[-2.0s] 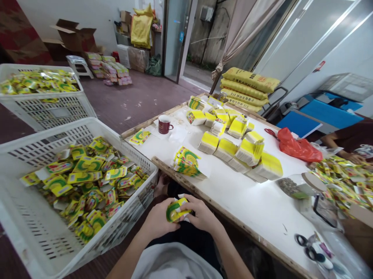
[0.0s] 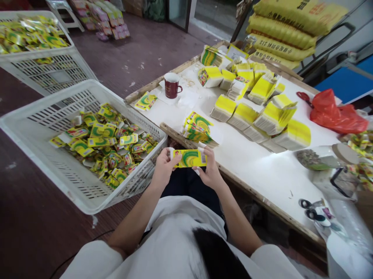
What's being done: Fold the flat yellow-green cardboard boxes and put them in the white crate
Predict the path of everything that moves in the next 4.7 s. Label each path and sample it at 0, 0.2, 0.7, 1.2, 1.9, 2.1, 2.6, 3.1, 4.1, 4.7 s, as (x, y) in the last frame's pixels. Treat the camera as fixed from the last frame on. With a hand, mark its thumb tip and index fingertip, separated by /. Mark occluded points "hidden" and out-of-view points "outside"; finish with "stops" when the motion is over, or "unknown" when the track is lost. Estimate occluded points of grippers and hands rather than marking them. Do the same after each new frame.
yellow-green cardboard box: (189, 158) (190, 158) (127, 140) stops
yellow-green cardboard box: (198, 125) (198, 125) (199, 123) (200, 120) (179, 158) (183, 160) (183, 157) (186, 166) (192, 167) (189, 164)
left hand: (183, 154)/(174, 153) (182, 155)/(175, 155) (141, 146)/(121, 146) (169, 154)/(163, 147) (176, 156)/(176, 154) (168, 158)/(169, 144) (192, 170)/(180, 151) (195, 174)/(181, 151) (190, 176)/(190, 155) (193, 174)/(189, 158)
right hand: (194, 166)/(198, 150) (194, 164)/(202, 144) (208, 132)/(210, 128) (205, 134)/(210, 129) (190, 163)/(189, 160) (202, 161)/(194, 162) (195, 165)/(197, 158) (197, 160)/(189, 164) (197, 164)/(196, 149) (197, 172)/(190, 167)

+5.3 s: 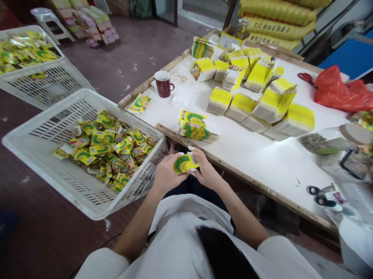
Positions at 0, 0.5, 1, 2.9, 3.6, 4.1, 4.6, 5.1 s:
yellow-green cardboard box: (186, 163) (115, 144) hidden hidden hidden hidden hidden hidden
yellow-green cardboard box: (194, 121) (193, 122) (170, 155) (183, 157) (189, 163) (191, 166) (190, 162) (190, 163)
left hand: (190, 171)/(183, 157) (133, 153)/(145, 152) unknown
right hand: (191, 170)/(187, 157) (202, 127)/(204, 125) (184, 161)/(189, 155) (196, 171)/(198, 161) (206, 161)/(195, 156) (189, 168)/(187, 157) (193, 166)/(197, 147) (196, 168)/(195, 147)

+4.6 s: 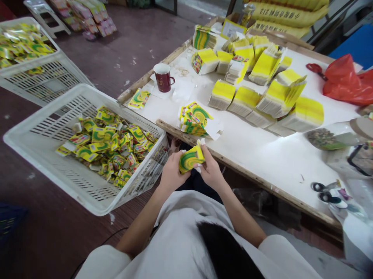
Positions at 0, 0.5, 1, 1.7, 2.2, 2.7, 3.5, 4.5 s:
left hand: (188, 169)/(185, 152) (192, 170)/(188, 153) (191, 169)/(187, 152) (193, 170)/(190, 153) (192, 170)/(188, 153) (185, 160)/(179, 154) (178, 153)/(177, 157) (194, 164)/(188, 154)
right hand: (195, 162)/(198, 143) (198, 165)/(197, 143) (197, 163)/(192, 149) (198, 168)/(193, 155) (197, 166)/(188, 159) (197, 165)/(194, 160) (190, 172)/(193, 149) (191, 166)/(198, 150)

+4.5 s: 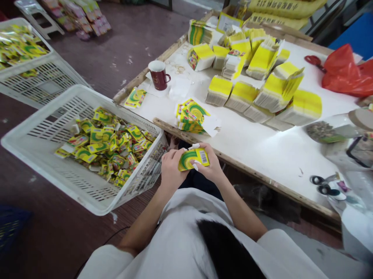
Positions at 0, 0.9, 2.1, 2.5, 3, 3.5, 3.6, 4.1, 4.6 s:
yellow-green cardboard box: hidden hidden (168, 150) (160, 153) (170, 154) (181, 160) (182, 167) (183, 153) (189, 163)
left hand: (192, 161)/(186, 151) (192, 163)/(185, 151) (169, 149)/(178, 141) (154, 149)/(172, 150) (165, 159)/(171, 146) (154, 155)/(169, 142) (168, 164)/(174, 144) (192, 164)/(177, 144) (196, 169)/(184, 151)
right hand: (188, 163)/(195, 147) (195, 154)/(199, 147) (185, 160)/(184, 153) (171, 174)/(178, 159) (182, 166)/(180, 160) (202, 159)/(194, 161) (202, 160)/(193, 164) (196, 161)/(197, 154) (203, 156)/(185, 157)

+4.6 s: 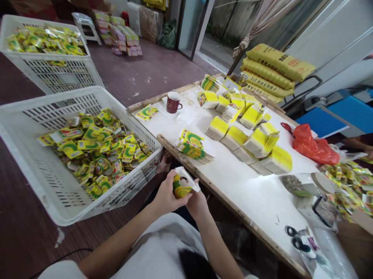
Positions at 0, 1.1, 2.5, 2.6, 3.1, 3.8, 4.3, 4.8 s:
yellow-green cardboard box: (183, 184) (183, 182) (182, 174) (181, 175) (189, 179) hidden hidden hidden
yellow-green cardboard box: hidden hidden hidden hidden (192, 141) (192, 142) (190, 142) (172, 171)
left hand: (188, 193)/(181, 172) (180, 192)/(184, 174) (176, 171)/(170, 163) (178, 172)/(172, 164) (185, 179)/(181, 171) (129, 158)/(109, 149) (169, 171)/(168, 159) unknown
right hand: (198, 181)/(180, 178) (187, 186)/(186, 172) (187, 183)/(190, 175) (186, 186)/(187, 179) (192, 182)/(200, 167) (200, 148)/(205, 145) (194, 159)/(199, 156) (175, 184)/(180, 175)

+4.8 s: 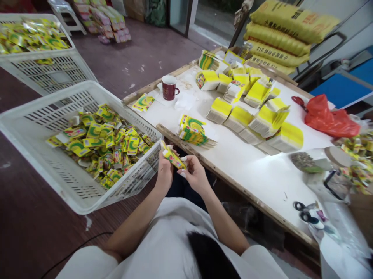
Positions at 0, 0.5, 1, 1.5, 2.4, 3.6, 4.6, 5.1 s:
yellow-green cardboard box: (174, 158) (177, 175) (187, 164) (185, 164) (184, 168) (184, 165) hidden hidden
yellow-green cardboard box: hidden hidden hidden hidden hidden (193, 126) (192, 126) (169, 150)
right hand: (178, 171)/(182, 162) (197, 167)/(187, 171) (200, 161)/(201, 163) (199, 164)/(187, 161) (190, 172)/(185, 160) (193, 174)/(190, 167) (201, 133)/(205, 130) (183, 158)/(187, 153)

